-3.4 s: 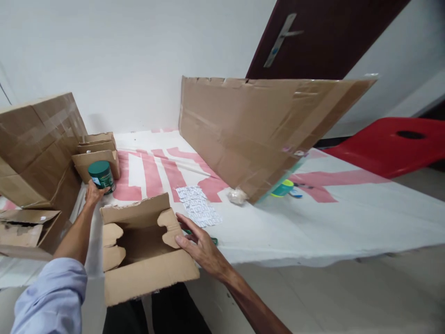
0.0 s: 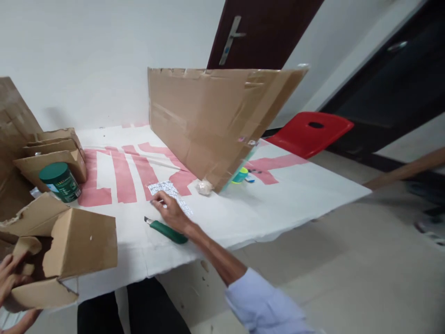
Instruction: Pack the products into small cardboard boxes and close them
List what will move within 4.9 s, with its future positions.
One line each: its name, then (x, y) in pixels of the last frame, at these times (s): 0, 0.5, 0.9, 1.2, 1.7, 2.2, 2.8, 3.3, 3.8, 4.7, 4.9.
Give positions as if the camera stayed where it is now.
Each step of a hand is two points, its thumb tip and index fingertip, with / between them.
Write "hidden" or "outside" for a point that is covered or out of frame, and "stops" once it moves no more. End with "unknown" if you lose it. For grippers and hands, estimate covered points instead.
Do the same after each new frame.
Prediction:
small open cardboard box: hidden hidden hidden (74, 241) (50, 207) (51, 207) (61, 186) (51, 187) stops
green utility knife: (168, 231) (168, 231) (168, 231) (168, 231) (168, 231) (168, 231) (168, 231) (168, 231) (170, 236) (205, 230) (217, 244)
right hand: (151, 201)/(153, 204) (158, 190)/(158, 192) (157, 190)/(155, 191) (152, 189)/(151, 190) (119, 236)/(110, 229) (147, 252)/(140, 249) (149, 253)/(142, 251) (147, 248)/(141, 248) (177, 243)/(172, 237) (210, 241)/(210, 229) (192, 246)/(190, 232)

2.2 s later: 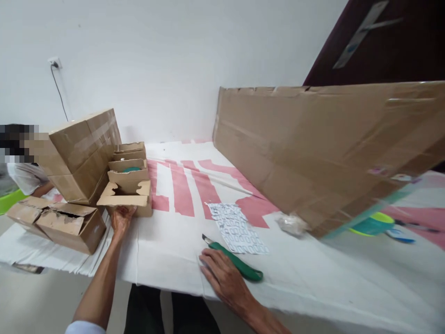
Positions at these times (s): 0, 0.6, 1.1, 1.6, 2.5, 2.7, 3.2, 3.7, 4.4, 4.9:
small open cardboard box: (128, 194) (133, 181) (129, 179) stops
small cardboard box with torn flaps: (72, 227) (72, 227) (72, 227) (72, 227) (77, 224) (99, 232) (134, 246) (151, 252) (173, 257) (175, 254)
green utility knife: (234, 261) (234, 261) (234, 261) (237, 259) (294, 272) (317, 294) (313, 294) stops
left hand: (134, 207)/(129, 215) (137, 191)/(133, 192) (149, 210)/(146, 204) (147, 282)/(148, 270) (89, 234)/(82, 221) (114, 248)/(107, 233) (104, 241)/(102, 226) (123, 265)/(118, 237) (155, 298)/(145, 232) (160, 297)/(148, 228)
right hand: (204, 264)/(197, 258) (206, 266)/(197, 261) (206, 260)/(199, 257) (245, 271)/(238, 260) (302, 289)/(304, 274) (270, 280)/(270, 263) (188, 265)/(185, 244) (187, 253)/(184, 236) (210, 240)/(207, 231) (215, 247)/(213, 238)

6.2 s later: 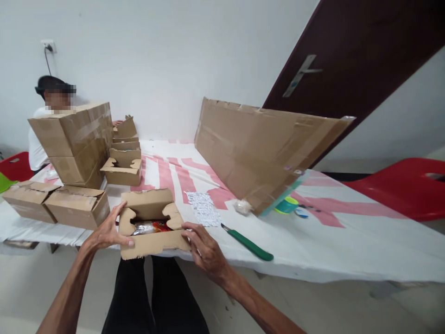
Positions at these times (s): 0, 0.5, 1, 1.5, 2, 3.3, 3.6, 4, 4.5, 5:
small cardboard box with torn flaps: (151, 225) (150, 231) (150, 233) (148, 234) (152, 240) (150, 231) (151, 235) (153, 241) stops
red snack packet: (151, 227) (151, 227) (151, 227) (151, 227) (151, 227) (143, 230) (155, 203) (150, 213) (142, 196) (133, 193)
left hand: (134, 242)/(128, 200) (134, 252)/(124, 204) (137, 255)/(124, 205) (129, 228)/(123, 205) (124, 238)/(119, 211) (137, 243)/(124, 203) unknown
right hand: (195, 241)/(179, 236) (186, 239)/(180, 236) (176, 224)/(174, 216) (172, 228)/(171, 221) (179, 234)/(176, 221) (152, 216)/(151, 218) (169, 186)/(174, 191) (159, 191)/(170, 198) (160, 192)/(153, 188) (155, 182)/(155, 175)

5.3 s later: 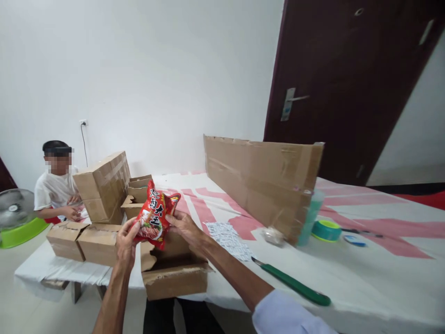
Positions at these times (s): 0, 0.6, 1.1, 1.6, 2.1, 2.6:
red snack packet: (156, 216) (153, 214) (153, 220) (150, 195) (153, 197) (160, 196)
left hand: (142, 222)/(141, 219) (145, 216)/(145, 218) (147, 223)/(146, 227) unknown
right hand: (165, 216)/(160, 214) (159, 210)/(156, 208) (156, 216)/(158, 217) (158, 194)/(156, 190) (159, 198)/(159, 194) (165, 203)/(166, 197)

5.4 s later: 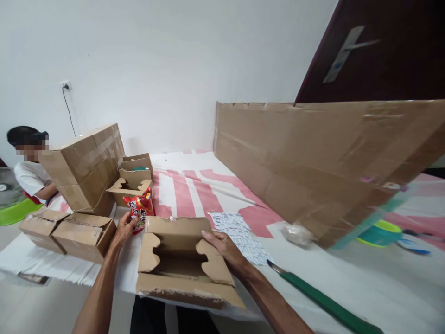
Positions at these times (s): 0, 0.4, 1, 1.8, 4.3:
small cardboard box with torn flaps: (182, 263) (182, 262) (186, 256) (188, 253) (149, 209)
red snack packet: (140, 209) (139, 203) (144, 193) (140, 191) (139, 176)
left hand: (140, 218)/(138, 219) (137, 204)/(135, 205) (146, 205)/(136, 195) (145, 202)/(134, 192) (156, 239)/(148, 233)
right hand: (199, 231)/(202, 244) (199, 230)/(201, 246) (207, 226)/(212, 246) (212, 225)/(212, 245) (163, 188)/(166, 201)

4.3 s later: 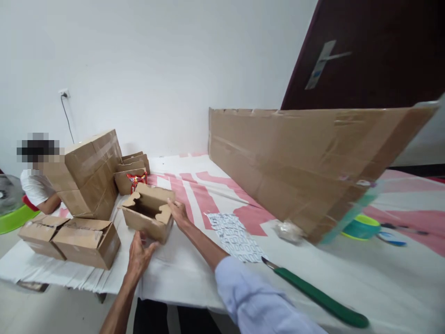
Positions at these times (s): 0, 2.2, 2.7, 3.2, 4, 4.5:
small cardboard box with torn flaps: (148, 212) (135, 181) (136, 186) stops
small closed cardboard box: (87, 242) (87, 242) (87, 242) (111, 246) (153, 253) (156, 254)
left hand: (156, 242)/(147, 236) (151, 189)/(137, 187) (170, 207)/(163, 198) unknown
right hand: (161, 191)/(164, 204) (212, 274)/(204, 270) (208, 277)/(202, 273) (204, 277)/(201, 277) (205, 277)/(200, 275) (188, 270)/(185, 250)

